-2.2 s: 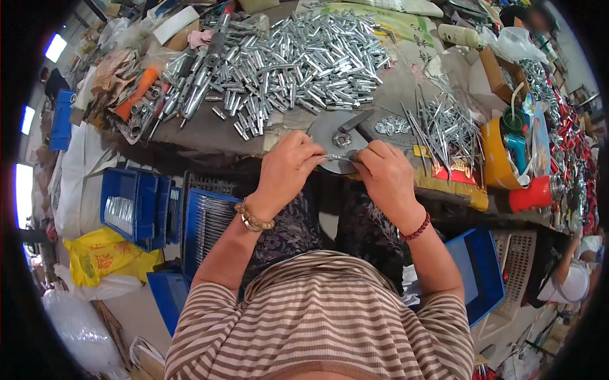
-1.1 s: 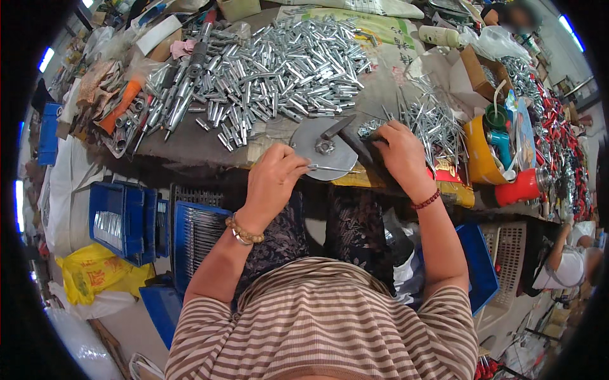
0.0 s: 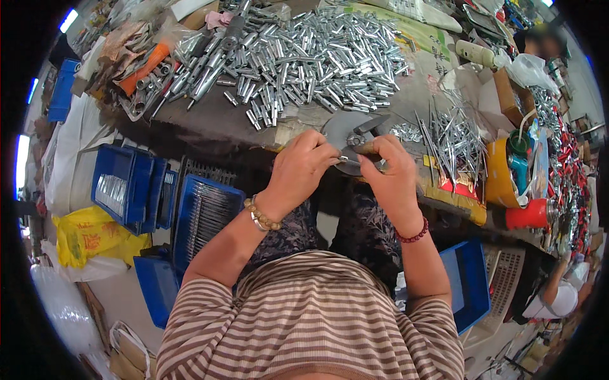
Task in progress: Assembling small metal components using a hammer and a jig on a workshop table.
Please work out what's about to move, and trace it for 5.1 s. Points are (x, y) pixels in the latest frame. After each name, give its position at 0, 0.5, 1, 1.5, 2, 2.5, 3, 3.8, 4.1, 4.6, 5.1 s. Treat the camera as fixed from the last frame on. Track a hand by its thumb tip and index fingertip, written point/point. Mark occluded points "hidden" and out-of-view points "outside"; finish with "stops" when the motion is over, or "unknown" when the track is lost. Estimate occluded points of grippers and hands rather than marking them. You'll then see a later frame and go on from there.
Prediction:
small hammer: (377, 131) (377, 131) (377, 131) (376, 159) (372, 146) (375, 138) stops
silver metal socket: (342, 158) (340, 159) (342, 158) (342, 159) (341, 159) (335, 159) (315, 157) (200, 199) hidden hidden hidden
thin metal rod: (355, 163) (351, 163) (358, 164) (362, 165) (363, 161) (347, 185) (325, 197) hidden hidden hidden hidden
left hand: (332, 160)/(333, 154) (333, 163)/(331, 156) (328, 160)/(332, 154) (331, 161)/(333, 153) (332, 160)/(332, 153) (328, 170)/(329, 150) (318, 173)/(305, 148) (207, 196)/(199, 197) (197, 183)/(188, 184) (258, 129)/(242, 112) (292, 138)/(302, 115)
right hand: (363, 159)/(365, 146) (353, 163)/(350, 141) (364, 165)/(361, 143) (391, 183)/(388, 160) (385, 167)/(381, 150) (351, 200)/(362, 193) (343, 200)/(345, 180) (372, 167)/(369, 155) (366, 172)/(363, 159) (365, 188)/(365, 183) (431, 169)/(439, 153)

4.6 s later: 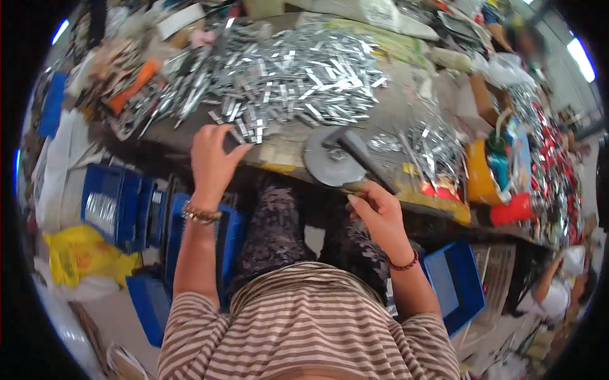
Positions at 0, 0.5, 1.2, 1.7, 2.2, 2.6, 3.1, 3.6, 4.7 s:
small hammer: (359, 155) (359, 155) (359, 155) (359, 155) (359, 155) (359, 155) (359, 155) (359, 155) (364, 174)
silver metal socket: hidden (285, 142) (323, 170) (324, 169) (323, 171) (323, 172) (325, 171) stops
left hand: (246, 146)/(230, 129) (279, 154)/(288, 132) (317, 174)/(316, 164) (316, 172)/(314, 165) (315, 174)/(316, 167) (314, 172)/(316, 166) (315, 172)/(317, 165) (318, 173)/(317, 167) (316, 172)/(320, 163)
right hand: (351, 199)/(350, 195) (414, 177)/(421, 161) (358, 183)/(359, 174) (359, 179)/(357, 179) (354, 179)/(350, 176) (390, 155)/(390, 150) (356, 165)/(359, 160) (338, 170)/(339, 165) (377, 196)/(368, 180)

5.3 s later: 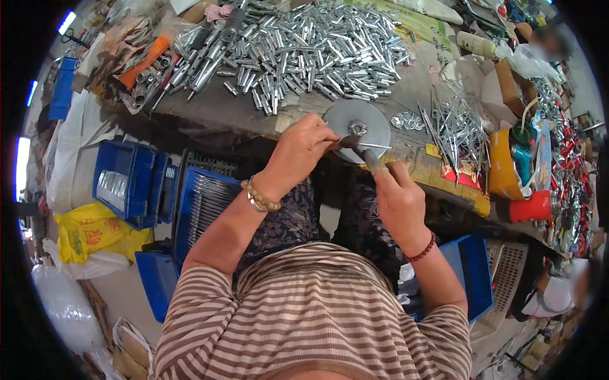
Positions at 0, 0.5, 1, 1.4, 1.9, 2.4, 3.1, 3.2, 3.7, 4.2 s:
small hammer: (367, 158) (376, 129) stops
silver metal socket: (338, 143) (342, 148) (338, 148) (272, 152) (202, 200) hidden hidden hidden hidden hidden
thin metal rod: (376, 146) (361, 152) (344, 178) (287, 187) hidden hidden hidden hidden hidden hidden
silver metal socket: hidden hidden hidden hidden hidden hidden (250, 111) (251, 109) (339, 143) (339, 146)
thin metal rod: hidden hidden hidden hidden hidden hidden hidden hidden (414, 121) (356, 151)
left hand: (331, 146)/(337, 138) (332, 151)/(334, 143) (331, 158)/(323, 132) (276, 165)/(261, 146) (208, 197)/(199, 196) (202, 153)/(194, 152) (254, 115)/(250, 109) (257, 114)/(251, 110) (336, 147)/(333, 138) (329, 149)/(329, 140)
right hand: (383, 181)/(374, 165) (382, 156)/(383, 144) (345, 195)/(349, 189) (361, 175)/(362, 152) (377, 157)/(376, 141) (371, 163)/(370, 145) (421, 135)/(426, 123) (427, 120)/(431, 109) (408, 126)/(412, 118) (372, 161)/(376, 157)

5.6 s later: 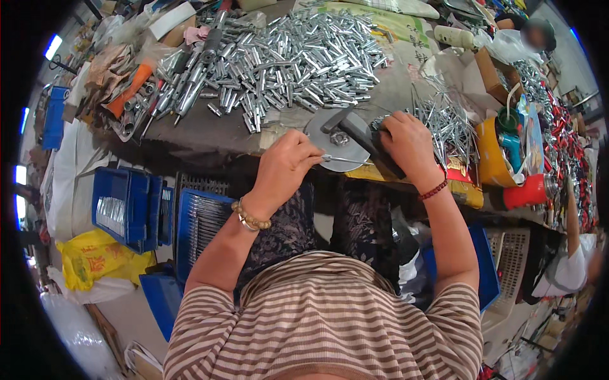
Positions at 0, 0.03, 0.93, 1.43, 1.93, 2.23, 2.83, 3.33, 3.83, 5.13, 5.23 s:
small hammer: (360, 138) (360, 138) (360, 138) (360, 138) (364, 136) (376, 152) (358, 132) stops
silver metal socket: (325, 158) (326, 158) (329, 155) (327, 155) (327, 156) (328, 156) (328, 157) (323, 160) (237, 185) hidden hidden
thin metal rod: (348, 161) (349, 162) (339, 159) (345, 160) (351, 162) (353, 163) (347, 160) (333, 187) (257, 209) hidden hidden
left hand: (317, 160)/(317, 153) (317, 160)/(317, 152) (317, 160)/(316, 156) (315, 158)/(316, 153) (317, 158)/(319, 151) (318, 159)/(320, 151) (317, 159)/(320, 151) (318, 167)/(309, 143) (245, 192)/(230, 180) (251, 136)/(249, 119) (247, 138)/(244, 124)
right hand: (386, 133)/(388, 130) (387, 133)/(388, 130) (341, 148)/(330, 116) (337, 154)/(321, 126) (380, 155)/(377, 133) (383, 186)/(378, 160) (364, 162)/(365, 149) (335, 203)/(343, 193) (358, 167)/(357, 148) (356, 185)/(355, 178) (366, 187)/(368, 180)

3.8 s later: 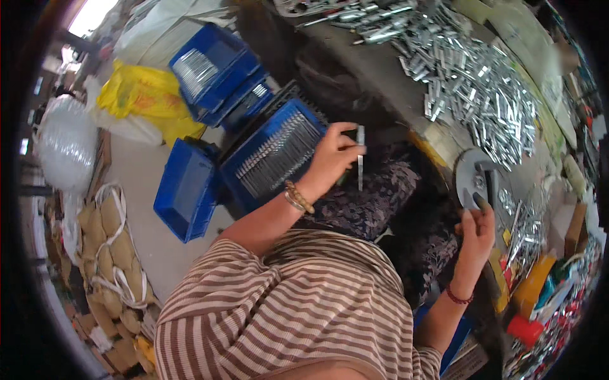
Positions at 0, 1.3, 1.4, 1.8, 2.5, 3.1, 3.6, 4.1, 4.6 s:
silver metal socket: hidden hidden (412, 101) (431, 127) (454, 179) (456, 185) stops
thin metal rod: hidden hidden hidden hidden (474, 201) (465, 196) (465, 202) (465, 202) (463, 196)
left hand: (364, 150)/(355, 129) (412, 113)/(422, 99) (407, 112)/(413, 98) (432, 136)/(429, 125) (451, 183)/(454, 175) (448, 181)/(452, 175) (449, 183)/(451, 176) (447, 182)/(452, 176) (452, 185)/(454, 178)
right hand: (467, 212)/(476, 196) (457, 224)/(459, 218) (462, 232)/(466, 227) (512, 215)/(516, 215) (475, 213)/(482, 209) (470, 207)/(474, 207) (479, 207)/(484, 202) (499, 197)/(500, 193) (470, 196)/(477, 194)

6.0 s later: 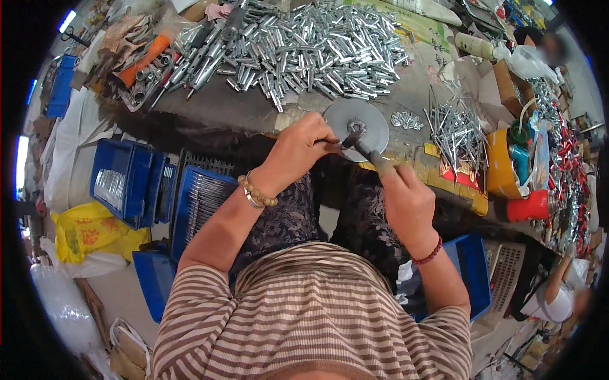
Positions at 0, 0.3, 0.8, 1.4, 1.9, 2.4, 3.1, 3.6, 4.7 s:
small hammer: (369, 155) (374, 136) (373, 127) stops
silver metal socket: (331, 143) (339, 148) (338, 148) (267, 153) (199, 208) hidden hidden hidden hidden
thin metal rod: hidden (364, 154) (348, 174) (282, 186) hidden hidden hidden hidden hidden
silver metal socket: hidden hidden hidden hidden hidden hidden (275, 102) (331, 145) (340, 148)
thin metal rod: hidden hidden hidden hidden hidden hidden hidden (432, 157) (355, 153)
left hand: (330, 151)/(332, 142) (332, 152)/(329, 146) (334, 159)/(335, 138) (273, 166)/(259, 149) (207, 204)/(197, 205) (194, 183)/(183, 182) (283, 111)/(275, 92) (329, 150)/(330, 140) (329, 150)/(331, 142)
right hand: (386, 184)/(380, 163) (386, 158)/(384, 138) (351, 191)/(360, 183) (359, 176)/(359, 162) (374, 161)/(372, 148) (365, 168)/(363, 155) (427, 156)/(434, 150) (433, 166)/(439, 158) (377, 160)/(370, 156)

